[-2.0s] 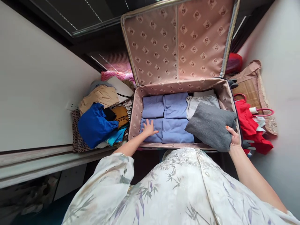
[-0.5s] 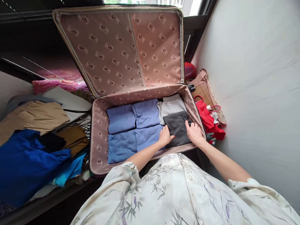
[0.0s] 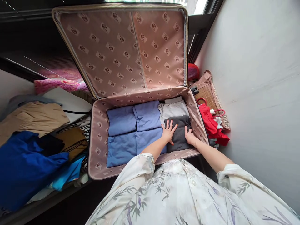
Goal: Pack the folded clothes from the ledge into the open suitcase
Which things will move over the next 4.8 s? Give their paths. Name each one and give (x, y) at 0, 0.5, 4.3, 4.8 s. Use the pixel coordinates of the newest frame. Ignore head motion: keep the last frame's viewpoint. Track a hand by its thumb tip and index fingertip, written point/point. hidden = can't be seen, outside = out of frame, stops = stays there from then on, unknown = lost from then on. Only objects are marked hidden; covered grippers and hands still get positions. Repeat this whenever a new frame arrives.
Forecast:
royal blue garment: (26, 169) (26, 169) (104, 150) (118, 148)
left hand: (175, 146)/(177, 125) (173, 146)/(178, 127) (90, 178)/(104, 158) (103, 157)/(101, 140)

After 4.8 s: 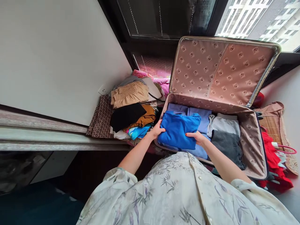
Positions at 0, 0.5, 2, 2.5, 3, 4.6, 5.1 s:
royal blue garment: (179, 130) (174, 135) (172, 137) stops
black folded garment: (127, 116) (127, 116) (128, 114) (111, 106) (145, 108) (179, 109) (180, 111)
left hand: (168, 131)/(166, 120) (167, 138)/(168, 126) (131, 120)/(128, 109) (106, 97)/(108, 96) (132, 99)/(134, 96) (173, 125)/(175, 121) (176, 115)/(174, 108)
right hand: (185, 136)/(184, 130) (182, 140)/(182, 130) (181, 146)/(176, 134) (180, 138)/(178, 130) (160, 118)/(158, 116) (181, 116)/(181, 117) (178, 120)/(181, 120)

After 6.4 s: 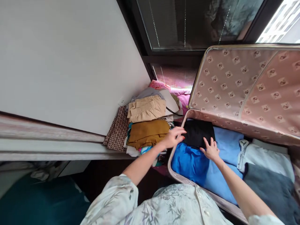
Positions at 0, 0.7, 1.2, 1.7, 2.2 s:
beige shorts: (147, 108) (144, 108) (144, 109) (145, 102) (235, 170)
left hand: (181, 136)/(184, 132) (135, 109)/(133, 111) (134, 106)/(132, 107) (141, 100)/(142, 96) (212, 171)/(212, 160)
right hand: (201, 147)/(203, 139) (215, 172)/(217, 164) (214, 174)/(214, 167) (205, 171)/(206, 162) (271, 190)/(264, 174)

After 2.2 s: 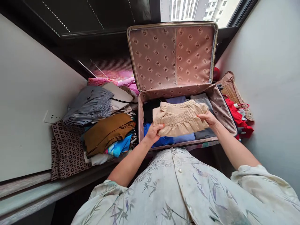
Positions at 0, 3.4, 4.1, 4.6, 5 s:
beige shorts: (180, 117) (216, 127) stops
light gray shorts: (89, 104) (84, 103) (63, 85) (161, 105) (180, 111)
left hand: (165, 125)/(165, 120) (75, 106)/(73, 107) (38, 86)/(43, 79) unknown
right hand: (197, 116)/(194, 111) (185, 135)/(185, 133) (176, 123)/(178, 120) (181, 102)/(172, 99) (194, 115)/(193, 107)

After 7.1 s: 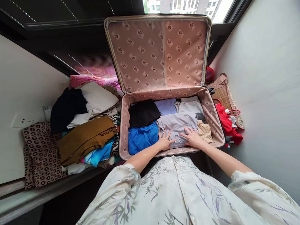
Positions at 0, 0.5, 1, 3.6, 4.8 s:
light gray shorts: (180, 127) (177, 132) stops
navy blue shorts: (67, 108) (67, 108) (64, 108) (190, 108) (188, 110)
left hand: (170, 149)/(177, 139) (127, 126)/(130, 122) (83, 114)/(61, 105) (175, 115)/(170, 107) (169, 146)/(173, 142)
right hand: (184, 144)/(179, 133) (186, 142)/(178, 134) (183, 140)/(183, 132) (195, 107)/(203, 98) (188, 137)/(188, 129)

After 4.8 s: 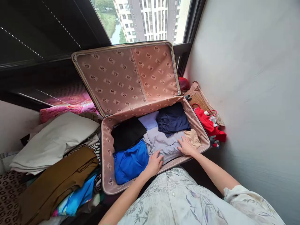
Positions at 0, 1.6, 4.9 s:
white folded garment: (54, 140) (55, 139) (73, 128)
left hand: (161, 162)/(164, 156) (60, 156)/(55, 143) outside
right hand: (179, 147)/(177, 139) (182, 150)/(183, 153) (129, 134)/(124, 136)

